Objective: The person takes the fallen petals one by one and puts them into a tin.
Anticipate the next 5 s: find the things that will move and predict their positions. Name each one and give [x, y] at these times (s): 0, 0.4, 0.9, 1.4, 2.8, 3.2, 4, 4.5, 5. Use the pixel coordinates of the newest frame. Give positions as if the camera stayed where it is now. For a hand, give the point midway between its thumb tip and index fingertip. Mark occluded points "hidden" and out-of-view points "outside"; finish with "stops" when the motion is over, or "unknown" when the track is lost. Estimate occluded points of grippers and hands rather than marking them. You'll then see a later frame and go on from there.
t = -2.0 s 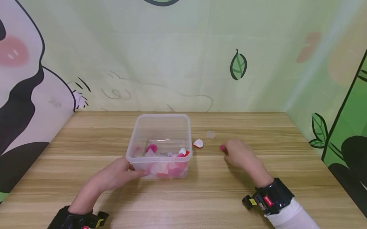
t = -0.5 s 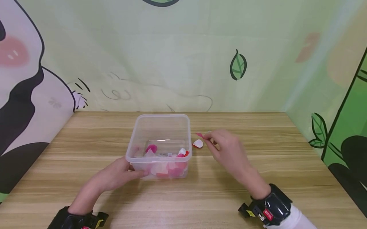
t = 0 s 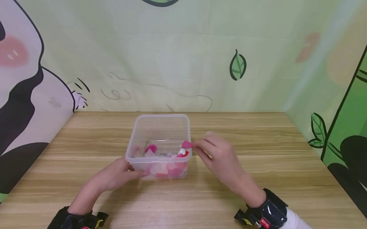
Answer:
magenta petal: [187, 145] [170, 145] stops
white petal: [198, 144] [198, 144] [198, 144] [197, 142] [204, 159] [205, 151] [185, 145] [182, 152] [182, 152]
right hand: [190, 145] [191, 143] [200, 144] [195, 146] [204, 157] [204, 149] [188, 145] [194, 141] [202, 159]

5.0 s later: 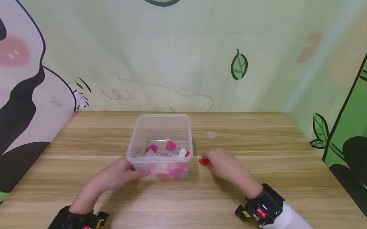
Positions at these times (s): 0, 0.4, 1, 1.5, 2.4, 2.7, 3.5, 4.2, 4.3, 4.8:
red petal: [204, 162] [205, 167] [200, 143] [189, 147] hidden hidden hidden hidden hidden hidden
pale translucent petal: [211, 135] [211, 135] [211, 135] [211, 135] [211, 135] [211, 135] [210, 135] [209, 140] [209, 142] [209, 145]
right hand: [203, 159] [206, 161] [201, 142] [191, 142] [203, 131] [208, 131] [209, 137] [209, 144] [210, 145] [207, 143]

